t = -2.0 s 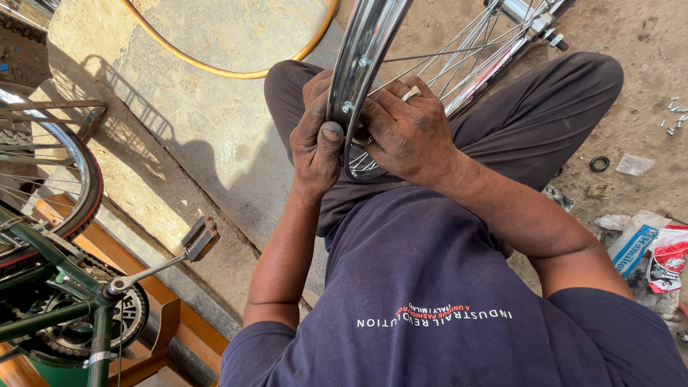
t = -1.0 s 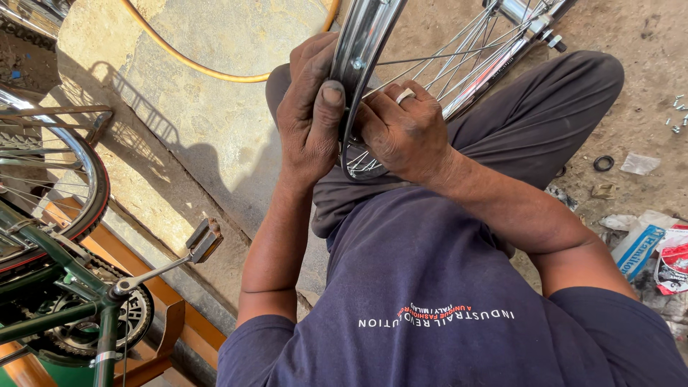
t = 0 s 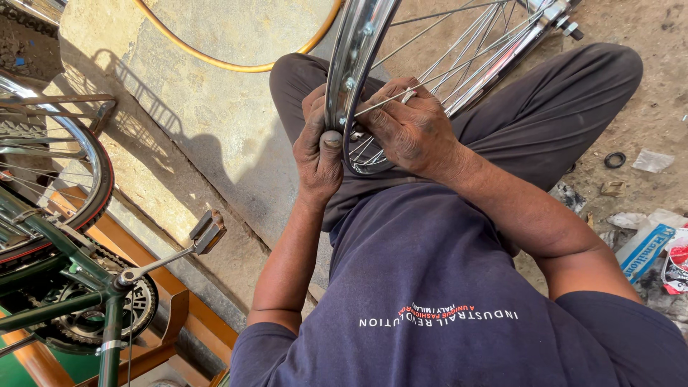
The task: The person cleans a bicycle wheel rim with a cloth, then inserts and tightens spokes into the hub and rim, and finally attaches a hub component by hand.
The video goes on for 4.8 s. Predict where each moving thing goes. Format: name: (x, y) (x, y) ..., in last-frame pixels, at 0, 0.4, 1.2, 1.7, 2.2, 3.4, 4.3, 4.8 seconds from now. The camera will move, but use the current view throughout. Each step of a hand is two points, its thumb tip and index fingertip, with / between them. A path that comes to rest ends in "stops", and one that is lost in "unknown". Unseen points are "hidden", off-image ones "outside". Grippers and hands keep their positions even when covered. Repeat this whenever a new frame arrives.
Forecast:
chrome spoked bicycle wheel: (439, 48) (435, 49) (435, 52) (434, 47) (435, 46) outside outside (473, 40)
left hand: (335, 137)/(340, 101) (333, 137)/(340, 102) (334, 101)/(338, 50) (331, 99)/(338, 50) (332, 99)/(337, 49) (268, 152)/(259, 88) (291, 127)/(294, 73) (360, 87)/(368, 36)
right hand: (358, 127)/(346, 106) (361, 155)/(345, 130) (353, 150)/(338, 117) (363, 129)/(361, 119) (360, 154)/(351, 139) (342, 143)/(326, 139) (348, 147)/(325, 138) (375, 126)/(368, 113)

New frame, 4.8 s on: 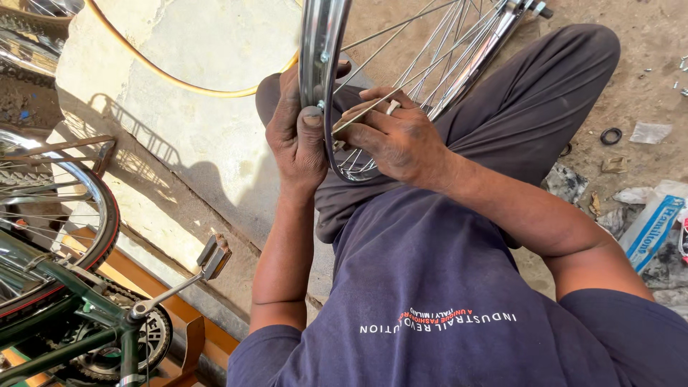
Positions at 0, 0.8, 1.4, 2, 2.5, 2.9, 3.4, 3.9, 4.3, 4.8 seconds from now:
chrome spoked bicycle wheel: (414, 54) (409, 59) (415, 50) (419, 51) (418, 50) (423, 62) (423, 49) (421, 47) (431, 49) (422, 48)
small round metal spoke wrench: (341, 140) (347, 138) (348, 132) (350, 143) (348, 141) (351, 145) (361, 118) (343, 131) (345, 126) (347, 119)
left hand: (313, 113)/(319, 63) (312, 116)/(321, 66) (319, 125)/(325, 76) (326, 126)/(329, 78) (325, 128)/(329, 81) (326, 118)/(333, 73) (321, 132)/(337, 90) (319, 142)/(329, 100) (329, 143)/(337, 94) (318, 139)/(321, 90)
right hand: (347, 141)/(338, 131) (350, 150)/(345, 146) (353, 127)/(342, 116) (340, 136)/(332, 103) (342, 133)/(331, 103) (347, 146)/(339, 122) (355, 144)/(360, 123) (340, 136)/(322, 115) (338, 128)/(337, 113) (346, 137)/(331, 122)

